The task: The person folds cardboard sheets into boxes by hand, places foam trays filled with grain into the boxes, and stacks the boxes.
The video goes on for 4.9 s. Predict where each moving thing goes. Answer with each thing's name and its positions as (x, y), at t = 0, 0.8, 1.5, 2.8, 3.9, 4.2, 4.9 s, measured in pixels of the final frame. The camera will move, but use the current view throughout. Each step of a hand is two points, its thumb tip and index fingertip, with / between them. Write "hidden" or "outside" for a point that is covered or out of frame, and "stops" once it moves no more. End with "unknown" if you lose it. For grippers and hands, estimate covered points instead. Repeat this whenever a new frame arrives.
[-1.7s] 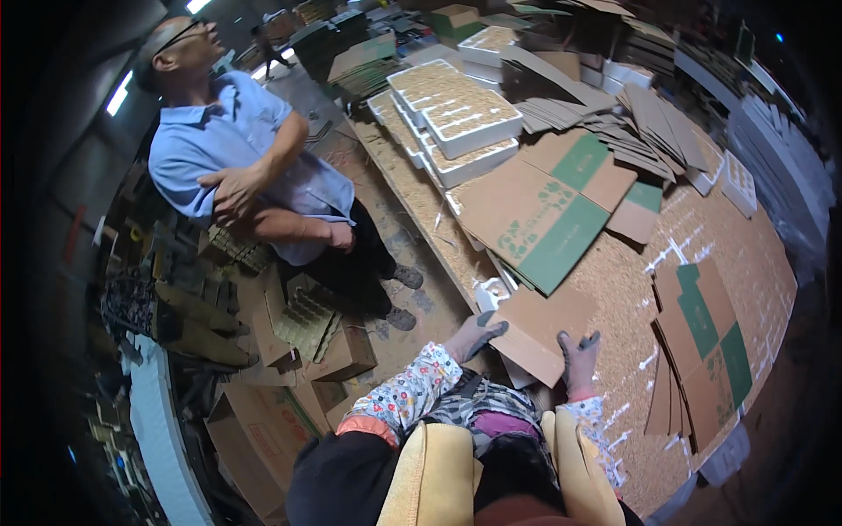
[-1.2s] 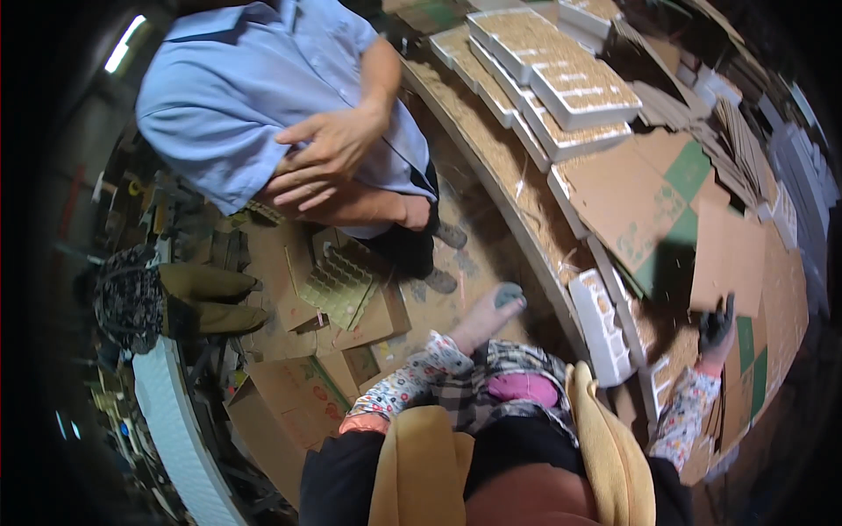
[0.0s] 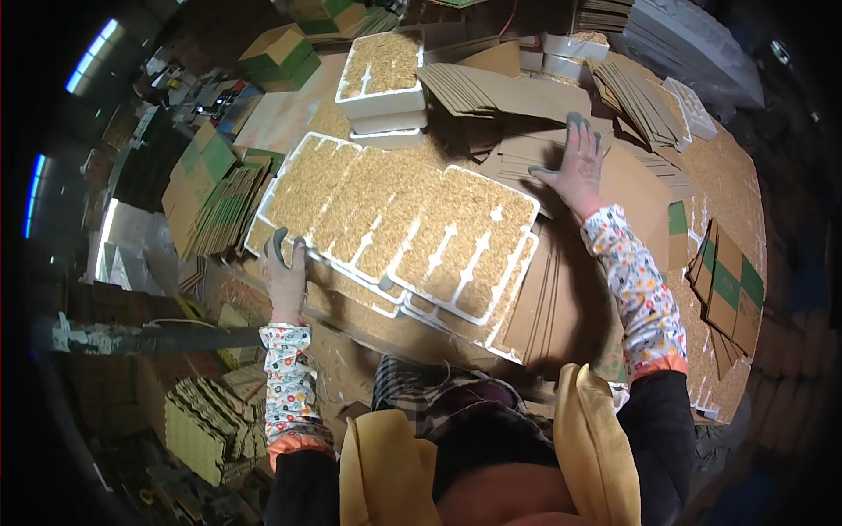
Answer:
bundle of flattened green and brown cartons: (197, 181) (183, 190) (201, 195) (632, 225) (311, 153) (195, 154) (195, 154)
green and brown cardboard box: hidden hidden hidden hidden (179, 199) (166, 175) (185, 174)
left hand: (302, 245)/(285, 231) (197, 226)/(192, 212) (177, 186)/(187, 192) (293, 248)/(309, 217) (159, 214)/(164, 198) (154, 149)/(160, 152) (167, 186)/(173, 180)
right hand: (541, 166)/(576, 120) (310, 115)/(315, 75) (207, 219)/(224, 215) (595, 284)/(610, 329) (185, 234)/(210, 226) (187, 167)/(193, 163) (201, 137)/(218, 124)

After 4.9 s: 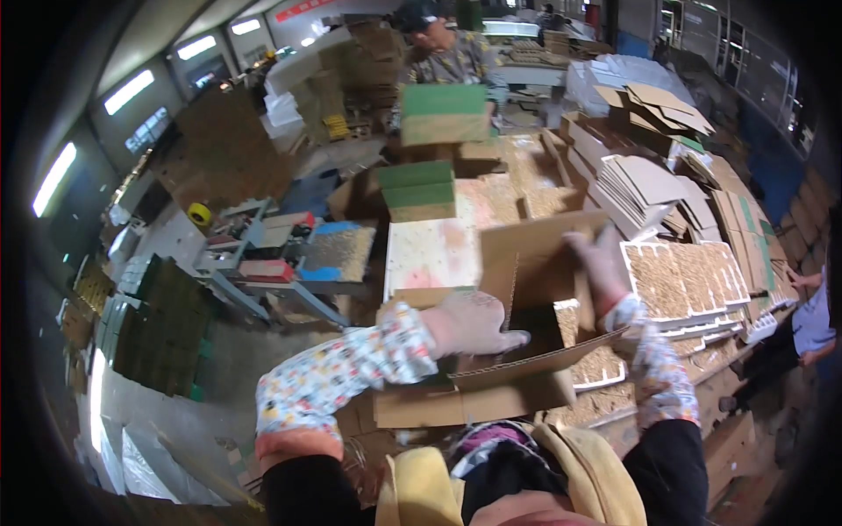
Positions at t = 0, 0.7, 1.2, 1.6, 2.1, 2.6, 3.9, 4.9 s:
green and brown cardboard box: (542, 300) (501, 318) (484, 304) (462, 325) (495, 306) (504, 307) (499, 284) (509, 215)
green and brown cardboard box: (467, 398) (467, 398) (467, 398) (467, 398) (467, 398) (467, 398) (467, 398) (455, 356)
white foam tray of grain: (655, 280) (655, 280) (655, 280) (643, 293) (618, 271) (569, 250) hidden hidden
cardboard liner sheet: hidden hidden hidden hidden hidden hidden (478, 295) (426, 242)
left hand: (499, 330)/(470, 326) (464, 334)/(449, 303) (427, 286)/(414, 255) (412, 289)/(413, 254) (433, 276)/(422, 248) (446, 245)/(442, 235) (464, 274)/(467, 247) (467, 304)/(448, 285)
right hand: (572, 241)/(591, 225) (587, 294)/(571, 286) (559, 291)/(559, 275) (650, 333)/(650, 336) (657, 314)/(650, 306) (635, 253)/(619, 248) (454, 335)/(454, 333) (571, 240)/(567, 241)

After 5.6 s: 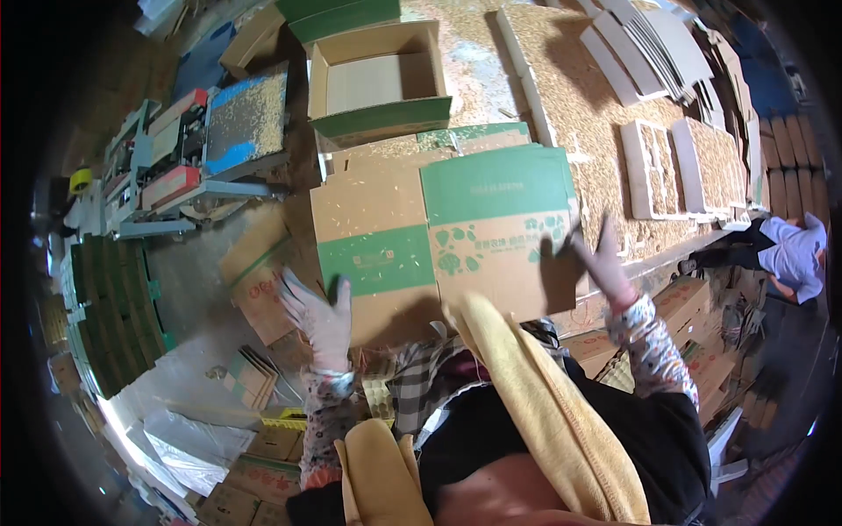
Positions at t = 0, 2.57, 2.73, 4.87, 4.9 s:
green and brown cardboard box: (445, 243) (477, 201) (441, 215) (530, 185) (538, 190)
left hand: (357, 278)/(309, 262) (356, 212)/(329, 180) (385, 173)/(370, 142) (436, 104)/(414, 78) (449, 116)/(437, 85)
right hand: (576, 233)/(601, 204) (583, 192)/(571, 151) (632, 203)/(642, 179) (477, 237)/(493, 225) (483, 238)/(500, 235)

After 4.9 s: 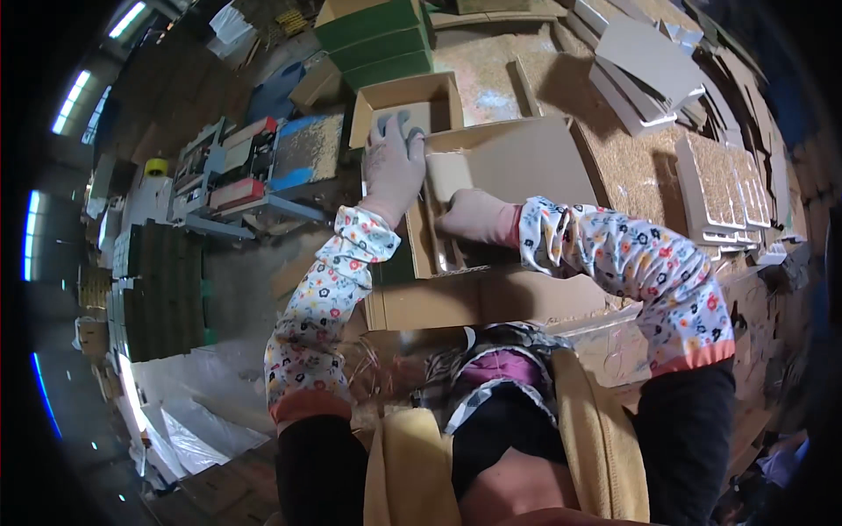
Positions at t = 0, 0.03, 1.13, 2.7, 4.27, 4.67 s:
green and brown cardboard box: (408, 105) (408, 105) (397, 140) hidden (391, 166) (391, 166)
green and brown cardboard box: (503, 197) (502, 199) (506, 78) (382, 107) stops
green and brown cardboard box: (480, 300) (480, 300) (480, 300) (507, 203) (484, 192) (481, 197)
white foam tray of grain: (634, 103) (634, 103) (634, 103) (634, 103) (699, 214) (691, 124)
stack of grey cardboard sheets: (647, 63) (647, 63) (647, 63) (647, 63) (686, 137) (554, 103)
cardboard liner sheet: (513, 168) (512, 175) (378, 112) stops
left hand: (417, 134)/(404, 118) (424, 141)/(416, 120) (335, 157)/(351, 153) (444, 216)/(426, 149) (404, 158)/(391, 126) (406, 149)/(399, 132)
right hand: (441, 226)/(462, 224) (443, 225)/(467, 232) (581, 116)/(577, 111) (544, 171)/(557, 140) (692, 205)/(705, 196) (728, 179)/(712, 171)

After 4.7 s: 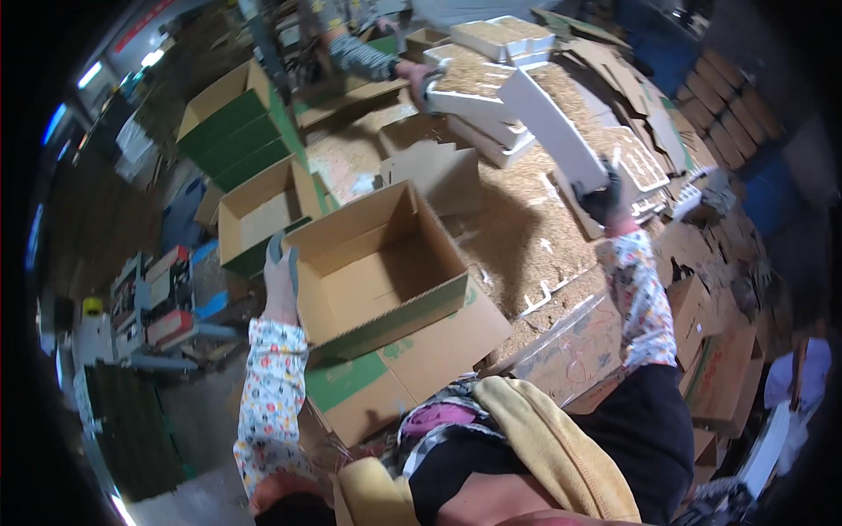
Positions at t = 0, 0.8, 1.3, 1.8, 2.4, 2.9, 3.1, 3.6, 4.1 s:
green and brown cardboard box: (267, 214) (267, 214) (267, 214) (267, 214) (267, 214) (270, 238) (280, 242) stops
green and brown cardboard box: (375, 270) (394, 268) (377, 269) (382, 265) (381, 259) (295, 167) (258, 196) stops
green and brown cardboard box: (408, 368) (408, 368) (408, 368) (408, 368) (408, 368) (408, 368) (408, 368) (396, 326) (362, 270)
white foam tray of grain: (559, 129) (393, 248) (393, 248) hidden hidden hidden hidden hidden hidden
cardboard liner sheet: hidden (432, 156) (450, 142) (369, 267) (389, 266) (389, 266) (389, 266) hidden hidden
left hand: (299, 244)/(291, 228) (316, 250)/(305, 233) (310, 241)/(293, 229) (377, 312)/(379, 271) (350, 279)/(340, 275) (243, 268)/(255, 257) (234, 281)/(239, 277) (273, 391)/(267, 373) (225, 271)/(236, 288)
right hand: (609, 164)/(593, 164) (448, 161)/(472, 159) (494, 142)/(501, 138) (406, 288)/(402, 253) (442, 246)/(441, 230) (368, 159)/(370, 157) (315, 195)/(327, 177) (519, 263)/(514, 251) (484, 174)/(488, 161)

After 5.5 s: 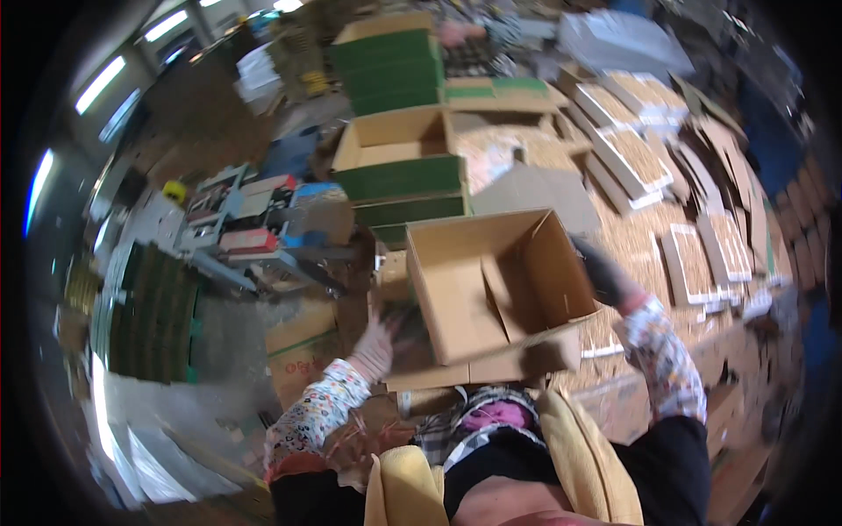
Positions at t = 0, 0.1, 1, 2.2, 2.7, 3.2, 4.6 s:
green and brown cardboard box: (497, 283) (472, 269) (443, 282) (474, 278) (515, 254) (514, 253) (370, 148)
white foam tray of grain: hidden hidden (620, 278) (478, 281) hidden hidden hidden
cardboard liner sheet: hidden hidden hidden (567, 198) (521, 245) (502, 269) hidden
left hand: (410, 334)/(393, 293) (393, 303)/(382, 269) (378, 254)/(377, 229) (417, 244)/(412, 230) (479, 257)/(478, 224) (445, 261)/(435, 250) (385, 302)/(353, 281)
right hand: (586, 236)/(552, 237) (537, 255)/(545, 238) (646, 317)/(634, 308) (603, 209)/(605, 208) (489, 296)/(492, 292) (575, 216)/(561, 207) (550, 264)/(574, 245)

